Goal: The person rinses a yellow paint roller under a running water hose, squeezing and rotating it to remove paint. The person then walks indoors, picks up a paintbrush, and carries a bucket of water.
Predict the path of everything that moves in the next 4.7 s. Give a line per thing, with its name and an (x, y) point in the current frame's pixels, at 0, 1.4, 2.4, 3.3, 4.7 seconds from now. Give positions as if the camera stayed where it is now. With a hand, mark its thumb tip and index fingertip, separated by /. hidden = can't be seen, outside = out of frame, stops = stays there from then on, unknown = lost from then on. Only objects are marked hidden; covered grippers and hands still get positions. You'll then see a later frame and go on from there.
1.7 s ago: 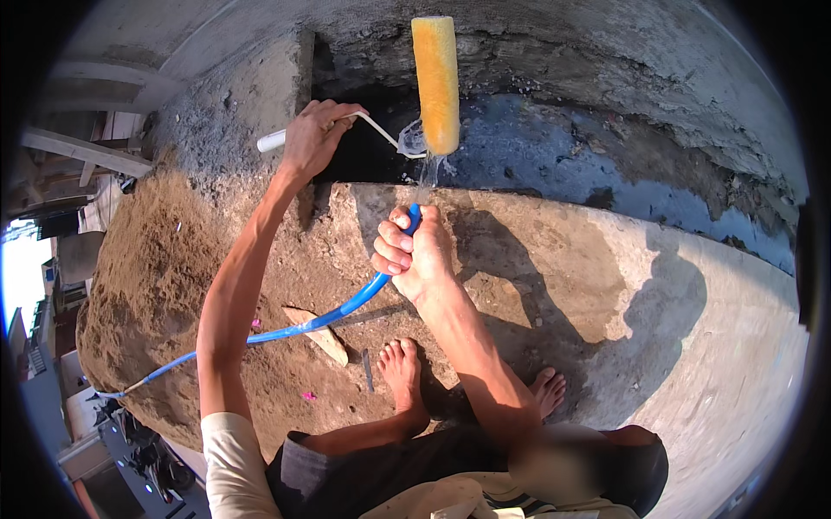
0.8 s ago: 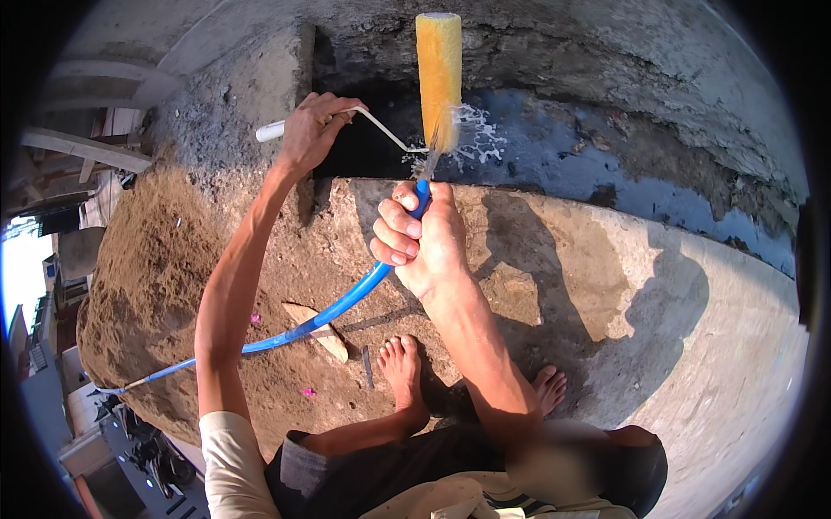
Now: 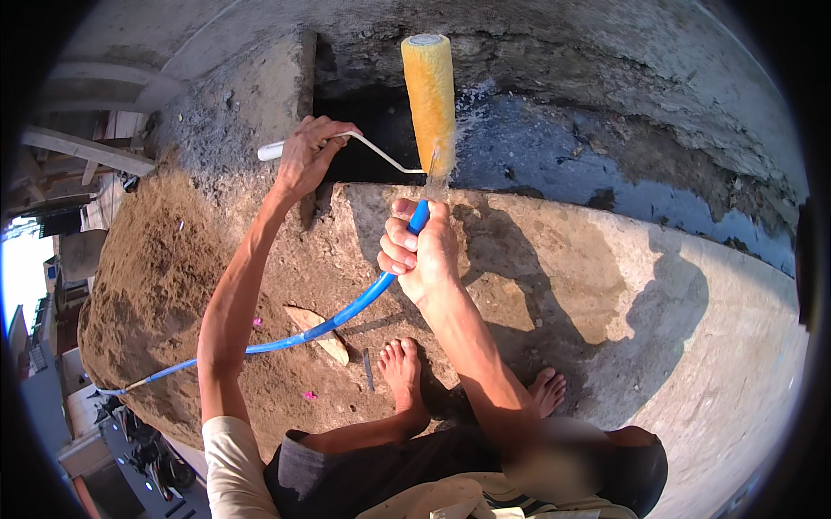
yellow paint roller: (431, 106) (471, 159) (456, 115) (455, 98) (435, 111)
blue water hose: (352, 310) (337, 259) (316, 263) (346, 285) (343, 289)
left hand: (343, 139)/(351, 131) (404, 113)/(388, 144) (466, 98)/(467, 108) (441, 62)/(476, 90) (417, 54)/(452, 73)
right hand: (425, 199)/(398, 208) (434, 145)/(406, 139) (423, 146)/(396, 140) (425, 162)/(416, 183) (414, 154)/(402, 181)

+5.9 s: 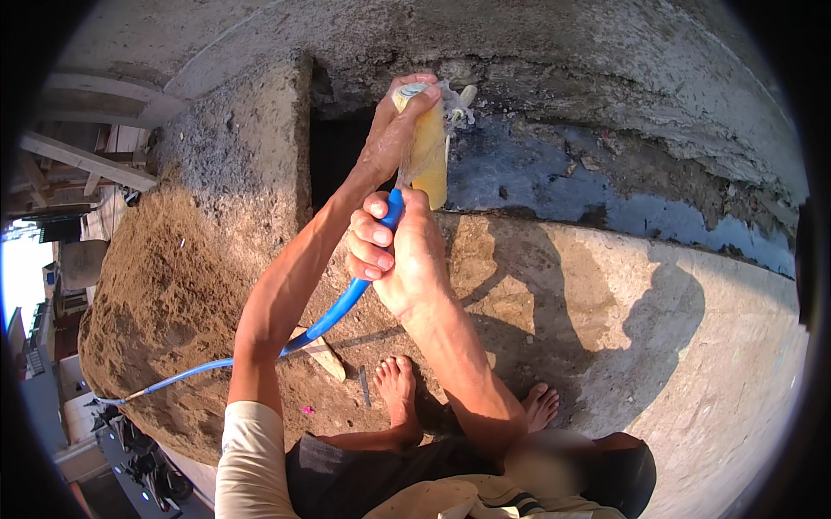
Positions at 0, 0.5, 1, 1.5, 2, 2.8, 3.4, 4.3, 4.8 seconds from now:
yellow paint roller: (427, 145) (432, 147) (431, 148) (424, 146) (426, 148) (425, 147) (442, 150) (436, 147) (411, 151)
left hand: (415, 80)/(428, 81) (418, 80)/(442, 92) (405, 76)/(434, 95) (401, 73)/(430, 87) (410, 84)/(429, 90) (415, 84)/(434, 91) (449, 100)/(444, 93) (441, 79)/(443, 78) (388, 78)/(415, 78)
right hand: (397, 185)/(381, 215) (395, 171)/(370, 207) (397, 168)/(372, 206) (391, 168)/(369, 208) (393, 167)/(375, 203) (392, 168)/(373, 202) (403, 167)/(382, 202) (397, 171)/(380, 206) (387, 192)/(373, 232)

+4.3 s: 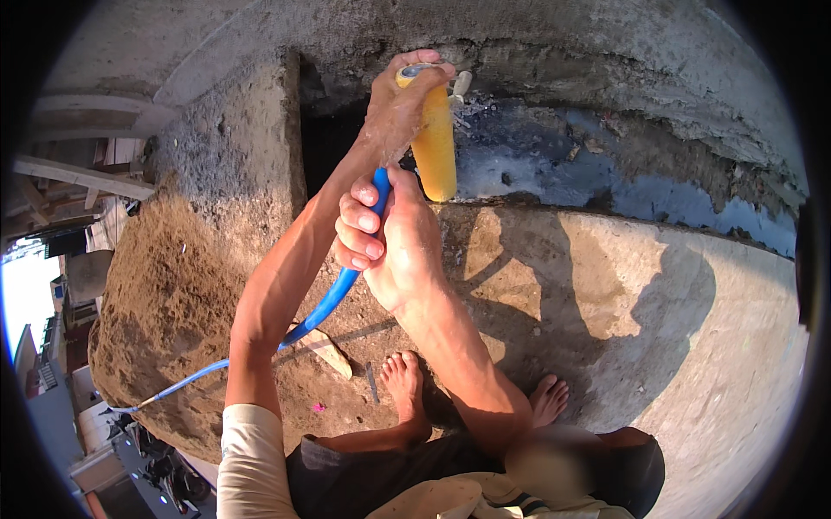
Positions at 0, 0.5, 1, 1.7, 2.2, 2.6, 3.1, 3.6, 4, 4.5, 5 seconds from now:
yellow paint roller: (432, 138) (406, 143) (415, 144) (420, 151) (436, 143) (446, 149) (421, 148) (424, 139) (422, 139) (420, 147) (408, 153)
blue water hose: (327, 305) (329, 327) (317, 329) (323, 335) (329, 333) (347, 325) (327, 334) (330, 338) (335, 339) (340, 332) (330, 339)
left hand: (433, 66)/(436, 65) (376, 69)/(405, 66) (384, 70)/(410, 65) (419, 88)/(416, 79) (446, 121)/(439, 71) (420, 82)/(426, 72) (422, 83)/(412, 73) (455, 118)/(416, 61) (458, 125)/(431, 79) (413, 74)/(413, 95) (398, 92)/(393, 77)
right hand: (390, 165)/(373, 203) (380, 188)/(366, 231) (374, 176)/(360, 222) (378, 182)/(364, 229) (386, 186)/(368, 229) (397, 183)/(382, 226) (386, 184)/(370, 228) (384, 190)/(369, 232) (400, 191)/(386, 232) (400, 189)/(387, 232) (383, 181)/(366, 233)

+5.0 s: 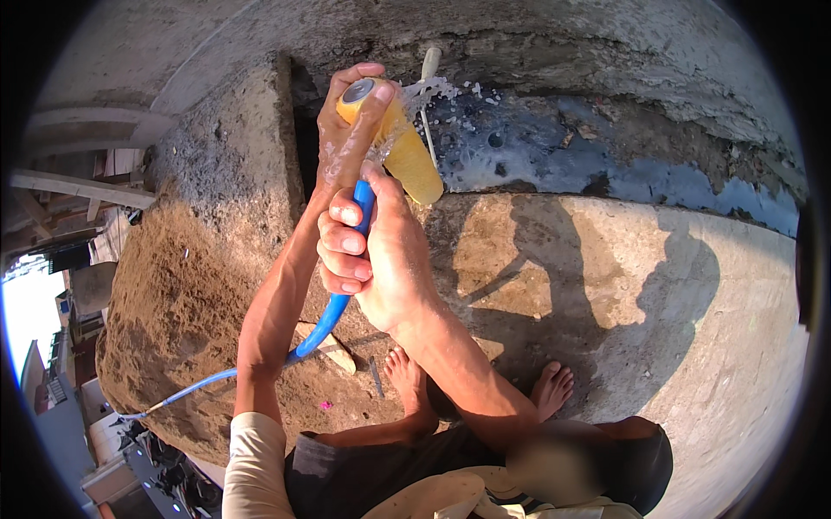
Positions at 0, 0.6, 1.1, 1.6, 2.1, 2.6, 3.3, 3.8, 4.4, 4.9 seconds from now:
yellow paint roller: (399, 144) (402, 140) (401, 138) (405, 138) (400, 143) (415, 133) (396, 131) (379, 125) (363, 111) (363, 103)
blue water hose: (326, 324) (333, 324) (342, 324) (344, 324) (346, 325) (353, 327) (351, 327) (361, 328) (351, 328) (350, 327)
left hand: (384, 86)/(380, 73) (413, 106)/(397, 84) (414, 113)/(413, 97) (437, 134)/(420, 115) (417, 111)/(411, 115) (453, 166)/(432, 144) (450, 177)/(427, 161) (446, 157)/(420, 143) (355, 108)/(390, 110) (401, 105)/(395, 110)
right hand: (373, 170)/(358, 220) (379, 183)/(368, 223) (392, 199)/(381, 233) unknown

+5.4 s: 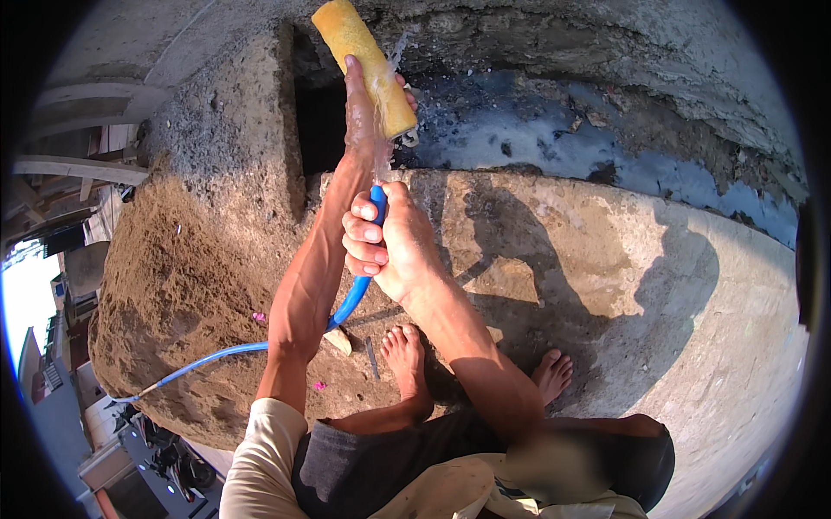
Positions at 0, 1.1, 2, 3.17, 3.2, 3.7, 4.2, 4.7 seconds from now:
yellow paint roller: (367, 70) (380, 94) (386, 98) (387, 102) (387, 102) (385, 105) (380, 104) (378, 106)
blue water hose: (348, 306) (339, 306) hidden (335, 309) (335, 308) (329, 316) (334, 322) (335, 323)
left hand: (349, 59)/(384, 69) (322, 61)/(396, 65) (330, 51)/(397, 57) (331, 44)/(401, 52) (330, 45)/(400, 53) (322, 42)/(391, 44) (320, 43)/(380, 50) (315, 46)/(374, 51)

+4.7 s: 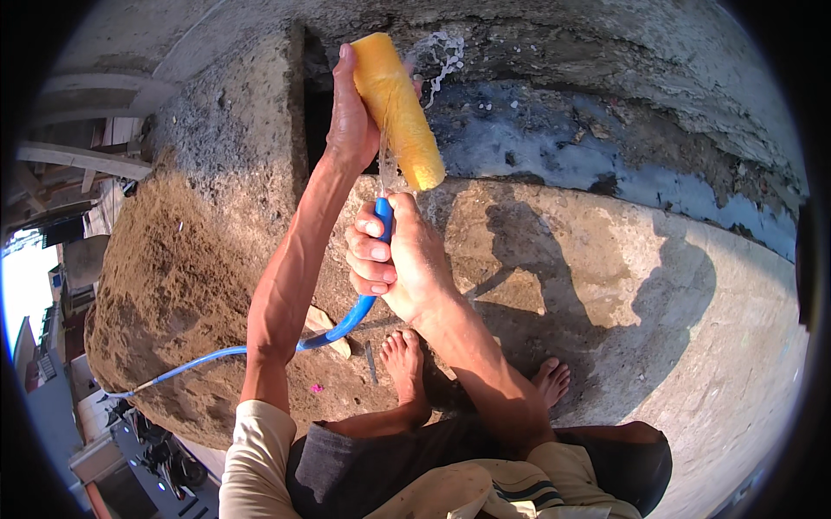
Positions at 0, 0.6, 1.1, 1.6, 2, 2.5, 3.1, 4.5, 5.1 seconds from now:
left hand: (340, 49)/(395, 57) (336, 45)/(397, 52) (333, 44)/(396, 50) (330, 43)/(385, 49) (328, 43)/(389, 45) (331, 42)/(401, 54) (352, 37)/(402, 39) (380, 39)/(402, 40) (418, 68)/(406, 62)

